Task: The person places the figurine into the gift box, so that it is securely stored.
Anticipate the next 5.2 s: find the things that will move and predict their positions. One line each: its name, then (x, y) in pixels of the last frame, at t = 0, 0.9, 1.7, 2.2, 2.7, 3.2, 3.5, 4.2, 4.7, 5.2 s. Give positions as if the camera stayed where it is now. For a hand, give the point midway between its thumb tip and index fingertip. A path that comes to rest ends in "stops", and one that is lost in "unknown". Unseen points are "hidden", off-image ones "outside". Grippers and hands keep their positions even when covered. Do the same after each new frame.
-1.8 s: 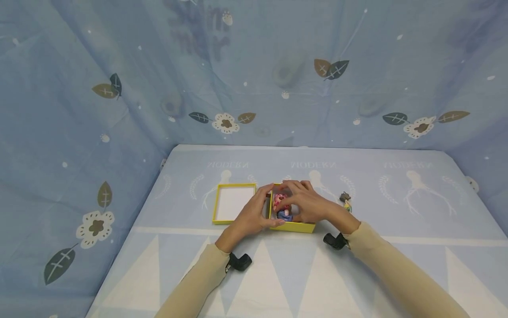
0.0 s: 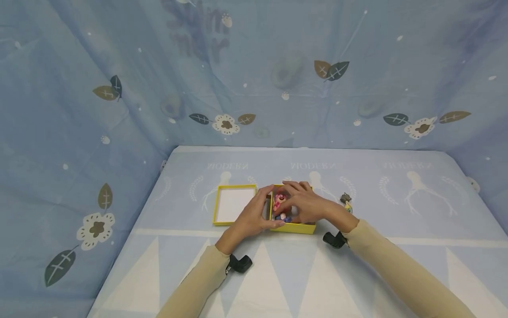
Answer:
right hand: (280, 220) (282, 211) (297, 206) (317, 200) (341, 197) stops

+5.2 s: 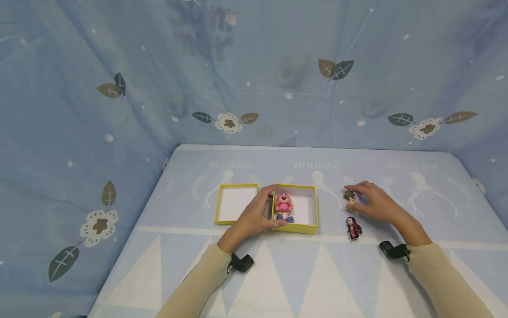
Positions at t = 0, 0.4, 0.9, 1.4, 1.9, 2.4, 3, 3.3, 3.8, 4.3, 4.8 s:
gray-haired figurine in yellow: (350, 200) (351, 199) (353, 200) (355, 201) (355, 202) (355, 203) (353, 198) (347, 195) (340, 194) (329, 193) (317, 193)
right hand: (345, 199) (346, 197) (345, 201) (350, 204) (348, 204) (348, 205) (346, 202) (340, 199) (333, 198) (325, 196) (313, 197)

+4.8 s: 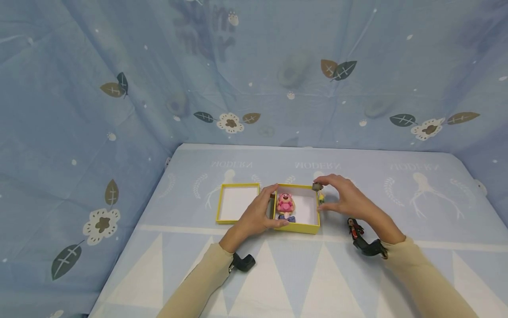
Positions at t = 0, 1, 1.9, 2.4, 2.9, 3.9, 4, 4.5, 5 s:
gray-haired figurine in yellow: (319, 193) (302, 198) (298, 200) (300, 201) stops
right hand: (314, 197) (296, 200) (292, 202) (293, 203) (294, 204) stops

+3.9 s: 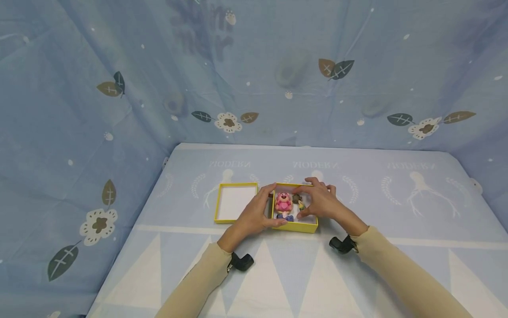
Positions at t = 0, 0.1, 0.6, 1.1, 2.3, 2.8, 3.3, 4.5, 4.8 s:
right hand: (293, 205) (293, 205) (293, 206) (293, 206) (292, 204) (293, 202) (306, 197) (346, 219) (348, 225)

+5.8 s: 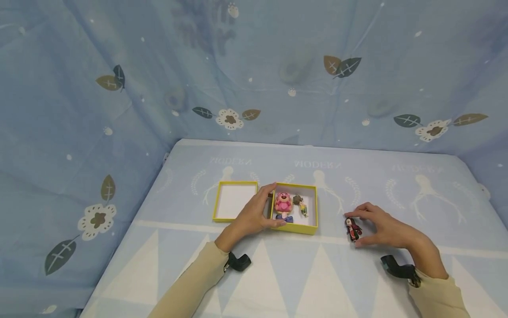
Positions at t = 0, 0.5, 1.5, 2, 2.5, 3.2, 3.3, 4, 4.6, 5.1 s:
black-haired figurine in red and black: (352, 229) (352, 227) (352, 219) (352, 219) (345, 218) (339, 213) (339, 213) (330, 203) (322, 197) (309, 197)
right hand: (347, 231) (347, 230) (347, 221) (347, 220) (339, 220) (334, 215) (334, 214) (327, 205) (319, 200) (305, 198)

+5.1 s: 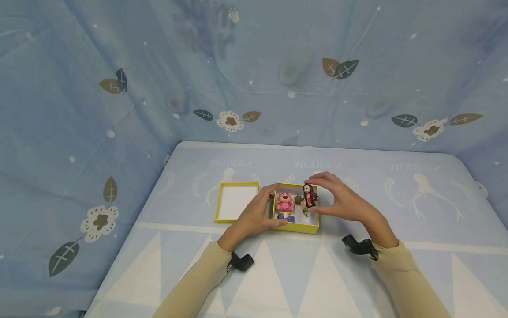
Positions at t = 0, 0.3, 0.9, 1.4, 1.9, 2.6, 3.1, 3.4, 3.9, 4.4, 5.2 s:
black-haired figurine in red and black: (310, 196) (303, 198) (300, 204) (301, 208) (300, 210) stops
right hand: (306, 197) (300, 200) (295, 204) (295, 208) (295, 212) (298, 214) stops

